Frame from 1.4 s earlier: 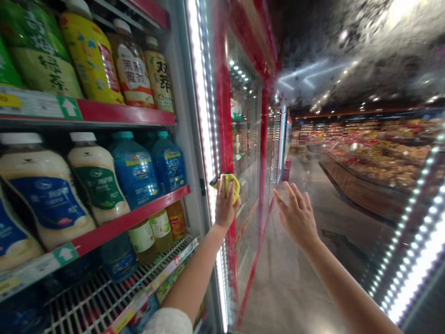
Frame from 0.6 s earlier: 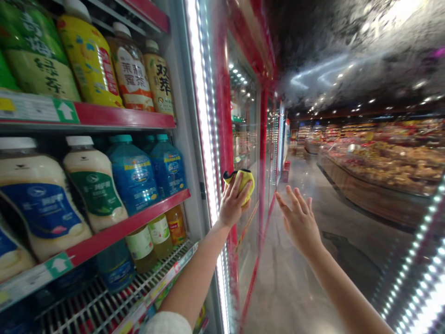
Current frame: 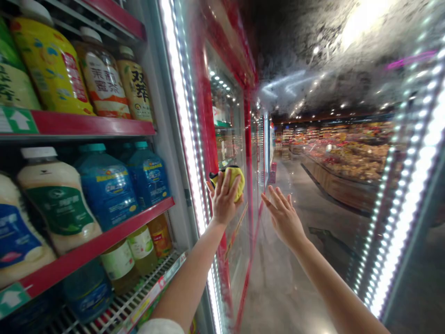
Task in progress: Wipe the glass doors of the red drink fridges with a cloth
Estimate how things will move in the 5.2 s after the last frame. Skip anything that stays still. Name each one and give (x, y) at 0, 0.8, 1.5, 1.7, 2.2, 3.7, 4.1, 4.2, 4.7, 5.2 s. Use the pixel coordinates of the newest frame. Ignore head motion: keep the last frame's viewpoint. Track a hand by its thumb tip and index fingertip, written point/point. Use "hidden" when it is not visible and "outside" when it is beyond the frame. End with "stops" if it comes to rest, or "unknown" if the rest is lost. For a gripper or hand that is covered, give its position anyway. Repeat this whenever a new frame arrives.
yellow cleaning cloth with black trim: (229, 184) (261, 167) (276, 180) (277, 155) (287, 156) (348, 154) (373, 164) (371, 150) (355, 139) (355, 132)
glass fridge door with LED strips: (282, 172) (284, 164) (287, 161) (284, 159) (282, 158) (287, 158) (294, 153) (294, 152) (297, 153) (307, 152)
left hand: (240, 192)/(240, 175) (266, 181)/(274, 164) (280, 194)/(293, 179) (288, 169)/(293, 149) (296, 171)/(304, 151) (350, 170)/(364, 146) (369, 177)/(398, 162) (365, 170)/(395, 148) (363, 157)/(386, 133) (359, 151)/(386, 123)
right hand: (274, 210)/(260, 195) (280, 206)/(270, 189) (316, 191)/(316, 173) (316, 191)/(315, 172) (340, 192)/(336, 173) (384, 196)/(382, 176) (403, 198)/(399, 177) (402, 197)/(397, 177) (411, 187)/(396, 172) (410, 172)/(398, 157)

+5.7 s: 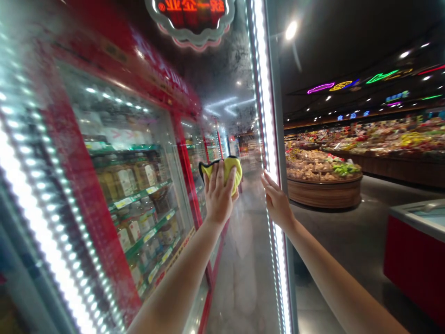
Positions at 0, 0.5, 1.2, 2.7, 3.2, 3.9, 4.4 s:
yellow cleaning cloth with black trim: (222, 173) (206, 185) (201, 194) (150, 212) (124, 207) (66, 213) (54, 184)
glass fridge door with LED strips: (184, 195) (184, 199) (186, 201) (176, 211) (171, 213) stops
left hand: (235, 187)/(236, 166) (218, 196)/(217, 176) (210, 208)/(214, 189) (162, 225)/(162, 206) (140, 220)/(133, 199) (99, 222)/(69, 202) (81, 200)/(64, 176)
right hand: (267, 190)/(258, 174) (260, 198)/(250, 181) (239, 204)/(225, 188) (195, 225)/(171, 210) (190, 226)/(162, 213) (187, 229)/(164, 213) (180, 229)/(168, 212)

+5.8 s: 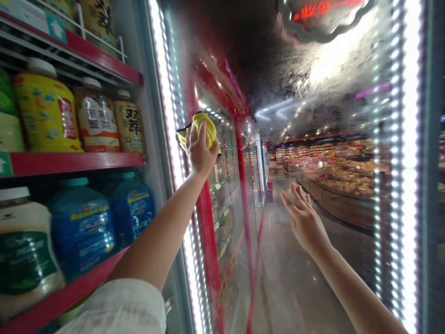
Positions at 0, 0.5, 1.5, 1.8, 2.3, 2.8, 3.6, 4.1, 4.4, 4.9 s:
yellow cleaning cloth with black trim: (198, 131) (222, 127) (260, 123) (302, 135) (323, 124) (330, 113) (373, 111) (361, 99) (354, 110) (330, 122)
glass fridge door with LED strips: (278, 204) (278, 199) (282, 189) (276, 184) (274, 180) (277, 176) (286, 168) (279, 169) (284, 172) (281, 175)
left hand: (215, 143)/(206, 121) (237, 140)/(233, 115) (273, 138)/(277, 111) (307, 154)/(323, 131) (326, 147)/(348, 122) (339, 131)/(358, 105) (376, 134)/(400, 108) (370, 123)/(385, 96) (363, 130)/(377, 108) (337, 141)/(353, 117)
right hand: (294, 210)/(281, 191) (296, 209)/(280, 190) (328, 182)/(317, 162) (342, 179)/(326, 165) (365, 173)/(348, 156) (387, 166)/(372, 147) (415, 156)/(393, 141) (417, 142)/(387, 135) (407, 133)/(382, 126) (379, 138)/(359, 126)

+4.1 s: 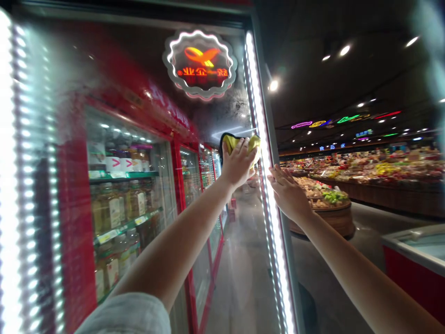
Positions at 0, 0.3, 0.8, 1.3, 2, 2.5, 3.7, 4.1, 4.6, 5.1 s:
yellow cleaning cloth with black trim: (241, 149) (237, 158) (219, 167) (200, 167) (138, 150) (92, 155) (42, 187) (70, 158) (85, 145) (132, 132)
glass fridge door with LED strips: (167, 218) (169, 222) (168, 225) (170, 229) (168, 243) (168, 242) (148, 250) (153, 251) (146, 248) (151, 237)
left hand: (249, 169)/(255, 149) (245, 175)/(252, 157) (227, 184)/(235, 164) (209, 182)/(217, 163) (160, 166)/(159, 141) (121, 169)/(115, 143) (71, 200)/(64, 174) (88, 173)/(88, 148) (103, 163)/(104, 139) (147, 151)/(150, 128)
right hand: (277, 186)/(263, 179) (270, 179)/(257, 172) (255, 182)/(243, 171) (237, 185)/(226, 170) (207, 193)/(192, 178) (191, 197)/(179, 182) (149, 207)/(128, 191) (158, 206)/(133, 191) (159, 203)/(141, 192) (177, 174)/(164, 155)

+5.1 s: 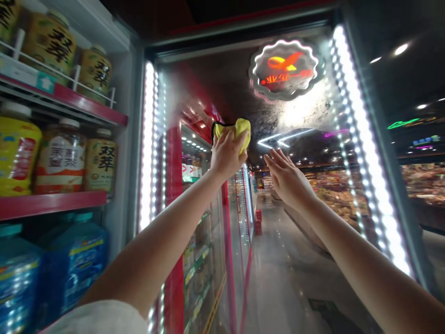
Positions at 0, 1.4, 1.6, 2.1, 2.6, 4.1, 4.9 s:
yellow cleaning cloth with black trim: (232, 135) (308, 120) (315, 130) (327, 130) (303, 106) (242, 113) (216, 126)
glass fridge door with LED strips: (254, 227) (256, 204) (257, 203) (262, 204) (268, 200) (258, 212) (252, 219)
left hand: (242, 151)/(247, 131) (318, 138)/(331, 118) (321, 147)/(340, 128) (328, 152)/(347, 125) (316, 125)/(319, 107) (257, 125)/(257, 112) (225, 138)/(226, 125)
right hand: (272, 171)/(260, 155) (357, 159)/(337, 148) (359, 163)/(338, 154) (356, 172)/(340, 169) (353, 170)/(342, 168) (309, 156)/(295, 147) (270, 165)/(261, 156)

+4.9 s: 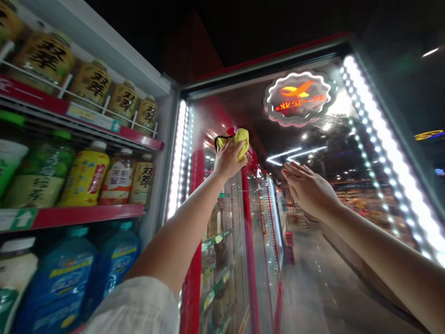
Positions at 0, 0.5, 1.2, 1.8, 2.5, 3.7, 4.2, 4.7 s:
yellow cleaning cloth with black trim: (234, 145) (208, 151) (191, 184) (199, 171) (276, 141) (414, 165) outside outside
glass fridge door with LED strips: (271, 241) (263, 244) (264, 255) (268, 261) (272, 244) (324, 234) (345, 257) (375, 276)
left hand: (241, 155)/(243, 142) (217, 161)/(218, 148) (201, 195)/(199, 180) (213, 181)/(211, 166) (293, 160)/(297, 140) (414, 186)/(434, 147) outside outside
right hand: (290, 181)/(279, 172) (278, 186)/(270, 178) (281, 187)/(275, 177) (288, 190)/(271, 177) (359, 192)/(332, 179) outside outside outside

